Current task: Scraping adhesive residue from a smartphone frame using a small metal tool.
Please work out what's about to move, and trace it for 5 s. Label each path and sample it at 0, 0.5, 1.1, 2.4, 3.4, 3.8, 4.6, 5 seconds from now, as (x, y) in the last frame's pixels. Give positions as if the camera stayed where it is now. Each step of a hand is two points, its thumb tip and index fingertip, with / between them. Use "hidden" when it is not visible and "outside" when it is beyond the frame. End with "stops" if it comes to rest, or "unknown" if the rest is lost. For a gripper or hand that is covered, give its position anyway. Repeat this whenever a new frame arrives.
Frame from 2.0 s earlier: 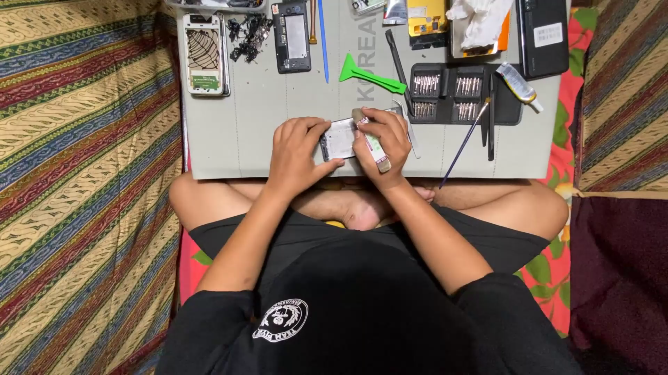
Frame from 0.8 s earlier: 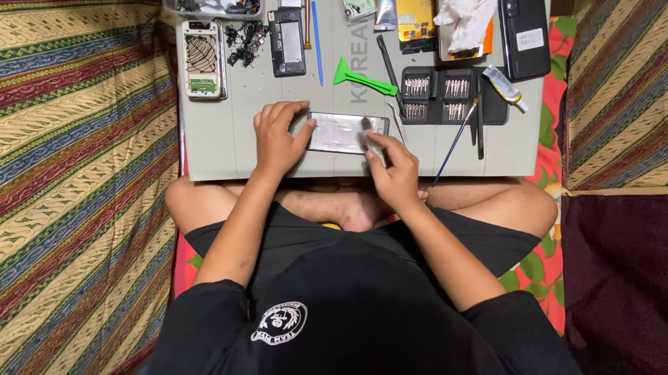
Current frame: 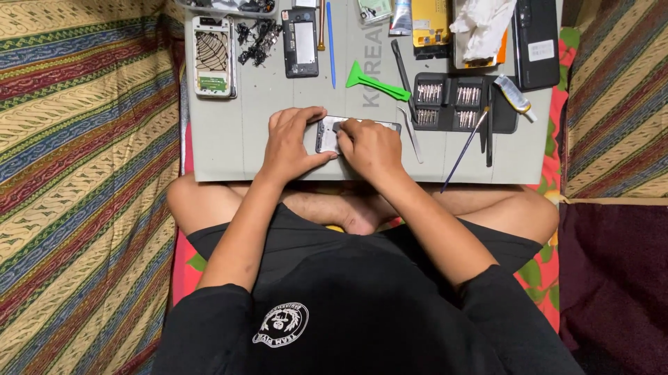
silver smartphone frame: (358, 136) (360, 136) (353, 137) (359, 143) (356, 139) (351, 148) (358, 142) (361, 142)
small flat scraper tool with white and green label: (342, 130) (339, 128) (370, 139) (361, 117) (361, 117) (352, 115) (338, 142) (338, 140)
right hand: (343, 133)/(346, 130) (342, 130)/(344, 125) (374, 143)/(369, 126) (347, 190)/(360, 187) (336, 231)/(337, 212) (356, 117)/(363, 113) (342, 147)/(339, 140) (344, 145)/(339, 138)

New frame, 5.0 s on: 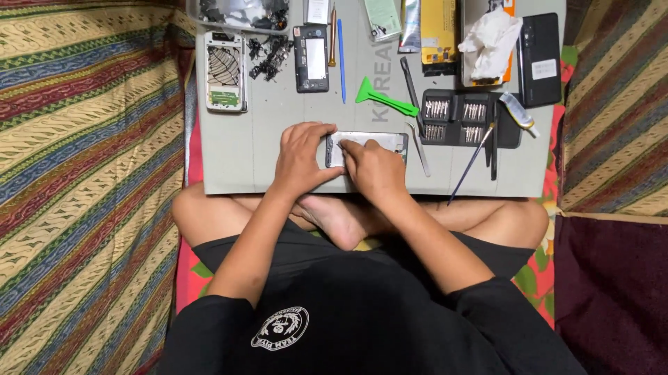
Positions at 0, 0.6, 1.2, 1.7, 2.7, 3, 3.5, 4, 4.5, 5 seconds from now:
left hand: (345, 169)/(333, 127) (346, 169)/(333, 137) (345, 168)/(331, 143) stops

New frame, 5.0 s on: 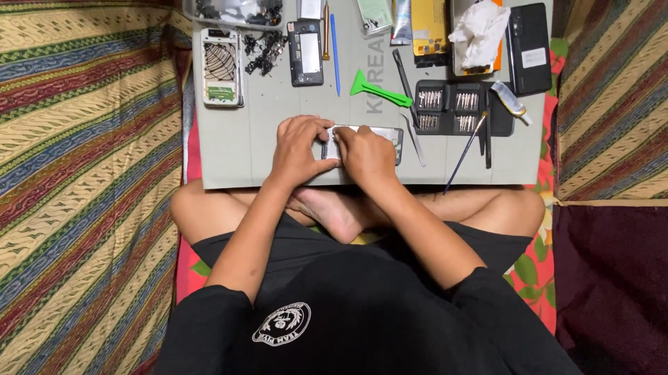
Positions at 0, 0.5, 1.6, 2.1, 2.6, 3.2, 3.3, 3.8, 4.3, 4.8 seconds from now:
silver smartphone frame: (361, 145) (361, 143) (359, 143) (359, 142) (354, 132) (357, 127) (356, 124) stops
small flat scraper tool with white and green label: (338, 141) (338, 139) (339, 138) (342, 142) (388, 146) (381, 158) (384, 161) (360, 151) (353, 151) (353, 152)
left hand: (342, 162)/(325, 141) (341, 160)/(325, 140) (340, 160)/(321, 140) (339, 162)/(322, 140) (351, 163)/(320, 131) (328, 141)/(324, 130) (329, 144)/(325, 133) (337, 160)/(326, 134) stops
right hand: (343, 138)/(341, 133) (343, 136)/(341, 132) (342, 135)/(343, 134) (342, 137)/(340, 134) (383, 157)/(383, 139) (362, 176)/(372, 145) (367, 166)/(371, 155) (348, 148)/(346, 138) (347, 144)/(339, 140) (340, 144)/(340, 142)

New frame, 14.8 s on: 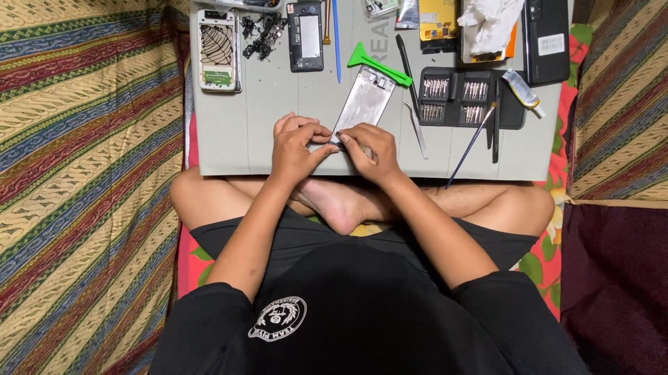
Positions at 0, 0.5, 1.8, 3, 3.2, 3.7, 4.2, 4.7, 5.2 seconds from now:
right hand: (344, 133)/(338, 136) (349, 131)/(342, 135) (346, 133)/(340, 138) (346, 150)/(349, 152) stops

